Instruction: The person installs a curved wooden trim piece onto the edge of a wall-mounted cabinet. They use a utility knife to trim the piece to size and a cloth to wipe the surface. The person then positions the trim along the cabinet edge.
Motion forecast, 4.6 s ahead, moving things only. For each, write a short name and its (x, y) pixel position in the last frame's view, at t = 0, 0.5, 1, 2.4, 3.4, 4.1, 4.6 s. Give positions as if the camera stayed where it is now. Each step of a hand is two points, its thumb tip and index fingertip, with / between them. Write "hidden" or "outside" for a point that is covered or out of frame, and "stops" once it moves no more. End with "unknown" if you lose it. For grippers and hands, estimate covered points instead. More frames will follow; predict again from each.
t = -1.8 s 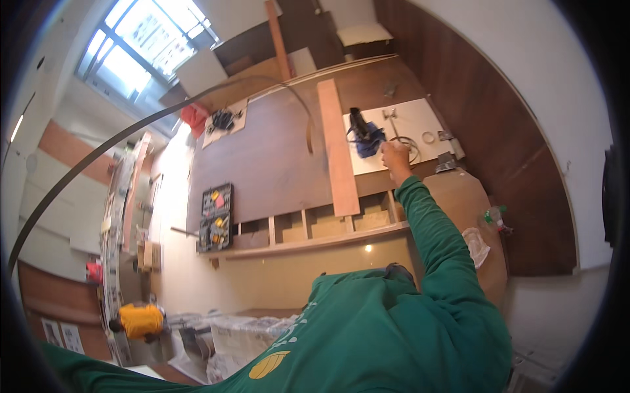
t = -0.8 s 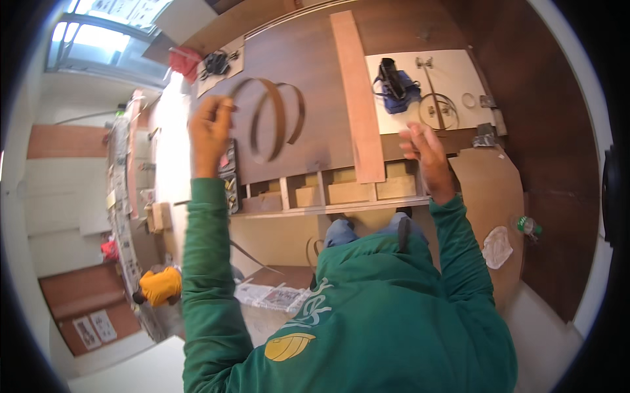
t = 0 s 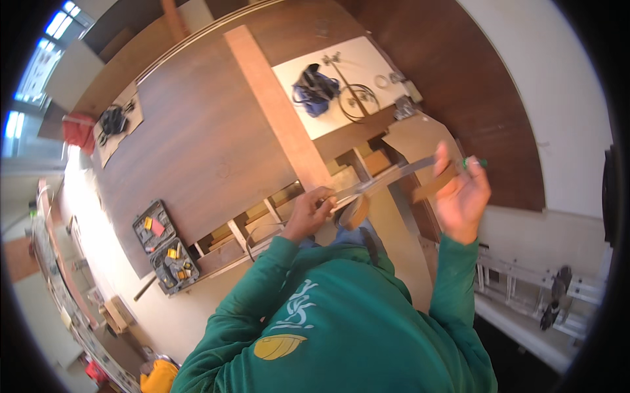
long brown edge trim strip: (369, 184) (359, 194) (354, 208) (275, 213) (270, 210) (281, 213) (300, 199)
left hand: (335, 201)/(335, 200) (315, 211)/(315, 213) (308, 226)/(307, 227) (265, 229)/(269, 234) (262, 224)/(262, 225) (277, 222)/(277, 226) (284, 213)/(280, 212)
right hand: (475, 162)/(451, 149) (415, 199)/(365, 207) (459, 218)/(458, 199) (410, 273)/(411, 268) (378, 278)/(380, 275) (384, 296)/(382, 296) (471, 233)/(464, 225)

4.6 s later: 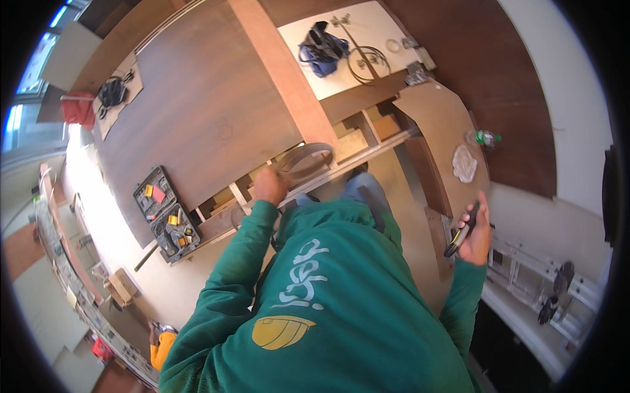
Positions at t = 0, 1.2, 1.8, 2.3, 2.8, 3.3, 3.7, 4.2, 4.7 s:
long brown edge trim strip: (300, 160) (331, 122) (318, 117) (315, 122) (317, 122) (318, 124) (317, 124) (283, 138) (285, 137)
black and yellow utility knife: (462, 232) (397, 124) (376, 121) (363, 164) (336, 128) (351, 127) (354, 121) (298, 104) (322, 122)
left hand: (283, 174)/(279, 173) (303, 130)/(305, 129) (307, 124)/(305, 123) (306, 127)/(303, 121) (305, 127)/(305, 122) (306, 126)/(305, 121) (306, 125)/(305, 121) (309, 123)/(306, 119) (308, 124)/(303, 123)
right hand: (481, 204)/(473, 195) (391, 98)/(393, 107) (363, 103)/(367, 102) (356, 161)/(356, 163) (340, 124)/(334, 125) (355, 117)/(349, 131) (356, 113)/(351, 116) (296, 95)/(295, 97) (321, 124)/(324, 124)

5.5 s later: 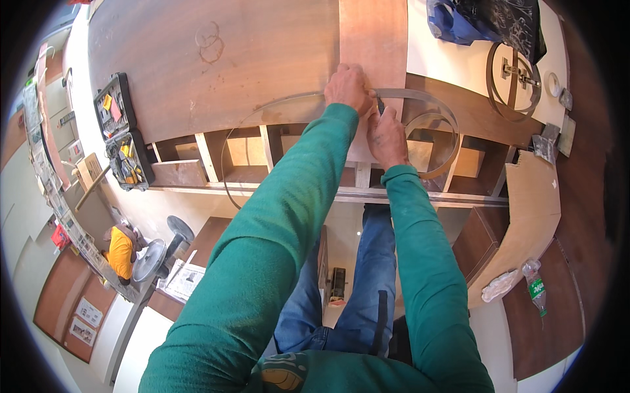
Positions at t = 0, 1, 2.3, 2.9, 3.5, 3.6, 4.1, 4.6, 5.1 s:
long brown edge trim strip: (310, 94) (309, 94) (309, 98) (308, 97) (307, 102) (308, 102) (313, 101) (319, 106) (319, 108)
black and yellow utility knife: (380, 106) (380, 106) (381, 109) (382, 110) (380, 112) (381, 113) (383, 120) (388, 111) (384, 108)
right hand: (374, 112)/(384, 118) (373, 112)/(384, 116) (372, 117)/(383, 117) (372, 117)/(384, 119) (371, 118)/(383, 121) (371, 119)/(383, 121) (377, 127)/(386, 131) (379, 115)/(387, 120) (378, 112)/(386, 113)

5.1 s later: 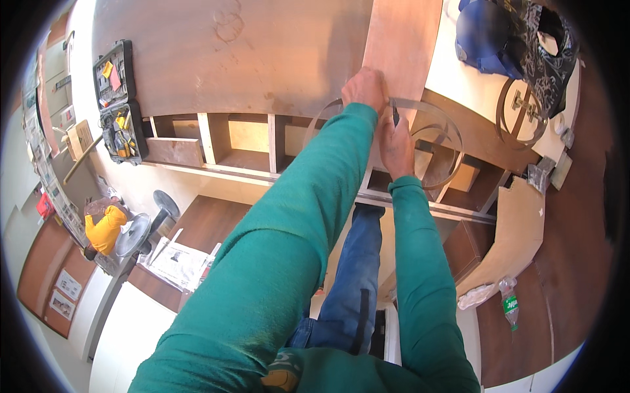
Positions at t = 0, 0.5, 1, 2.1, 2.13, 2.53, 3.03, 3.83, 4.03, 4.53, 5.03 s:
long brown edge trim strip: (331, 104) (334, 105) (328, 108) (318, 104) (315, 105) (300, 190) (269, 218) (359, 194) (344, 142) (339, 146) (322, 153)
short coiled brown trim offcut: hidden hidden hidden hidden hidden hidden (431, 177) (416, 18) stops
black and yellow utility knife: (396, 116) (394, 117) (397, 143) (410, 154) (410, 155) (413, 158) (459, 256) hidden hidden hidden (453, 172)
left hand: (379, 93)/(378, 88) (382, 99)/(380, 91) (378, 98)/(374, 91) (369, 96)/(368, 90) (369, 98)/(368, 91) (360, 92)/(360, 84) (315, 136)/(296, 136) (387, 98)/(374, 88) (378, 100)/(363, 91) (383, 105)/(374, 94) (392, 117)/(388, 103)
right hand: (389, 119)/(395, 120) (387, 120)/(394, 122) (397, 138)/(408, 134) (409, 120)/(410, 118) (409, 120)/(410, 119) (389, 145)/(390, 145) (441, 228)/(446, 215) (449, 138)/(455, 136) (446, 122)/(449, 122) (449, 128)/(453, 127) (454, 186)/(456, 184)

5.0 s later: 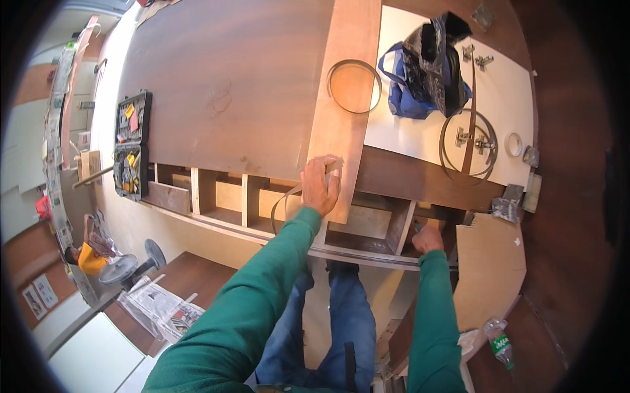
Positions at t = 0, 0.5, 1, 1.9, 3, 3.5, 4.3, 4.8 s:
long brown edge trim strip: (278, 204) (221, 275) outside outside outside hidden outside hidden
black and yellow utility knife: (418, 228) (453, 182) outside (435, 319) hidden hidden hidden hidden
left hand: (337, 173)/(332, 161) (299, 263)/(292, 247) (118, 392)/(125, 374) outside/(131, 383) unknown
right hand: (418, 239)/(421, 238) (448, 180)/(449, 193) outside/(200, 364) (449, 314)/(445, 311) (484, 330)/(488, 316) outside outside unknown

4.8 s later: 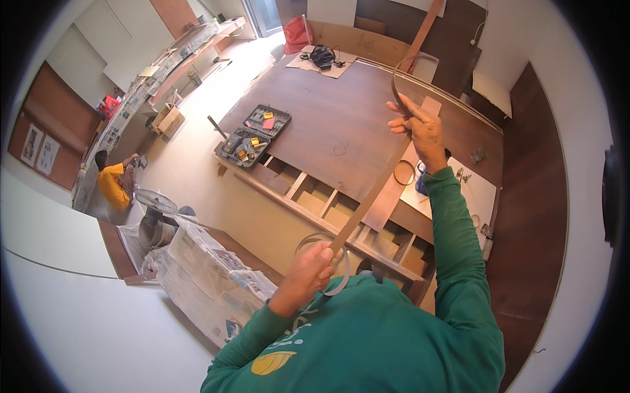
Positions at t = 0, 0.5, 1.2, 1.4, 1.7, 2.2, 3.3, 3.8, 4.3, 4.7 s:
long brown edge trim strip: (369, 201) (378, 188) (328, 200) (295, 211) (281, 184) (326, 157) (332, 98) (262, 63) (305, 73) (295, 100)
left hand: (330, 250)/(338, 256) (305, 280)/(315, 288) (311, 246)/(312, 247) (297, 233)/(300, 229) (285, 213)/(288, 219) (296, 204)/(304, 206) (213, 165)/(217, 168) (253, 43)/(258, 46) (264, 98)/(274, 109) (268, 128)/(268, 132)
right hand: (409, 122)/(398, 96) (437, 59)/(426, 46) (358, 123)/(344, 120) (301, 180)/(297, 165) (283, 189)/(273, 160) (362, 92)/(346, 74) (517, 32)/(510, 23) (254, 77)/(261, 69) (367, 41)/(364, 45) (364, 84)/(355, 85)

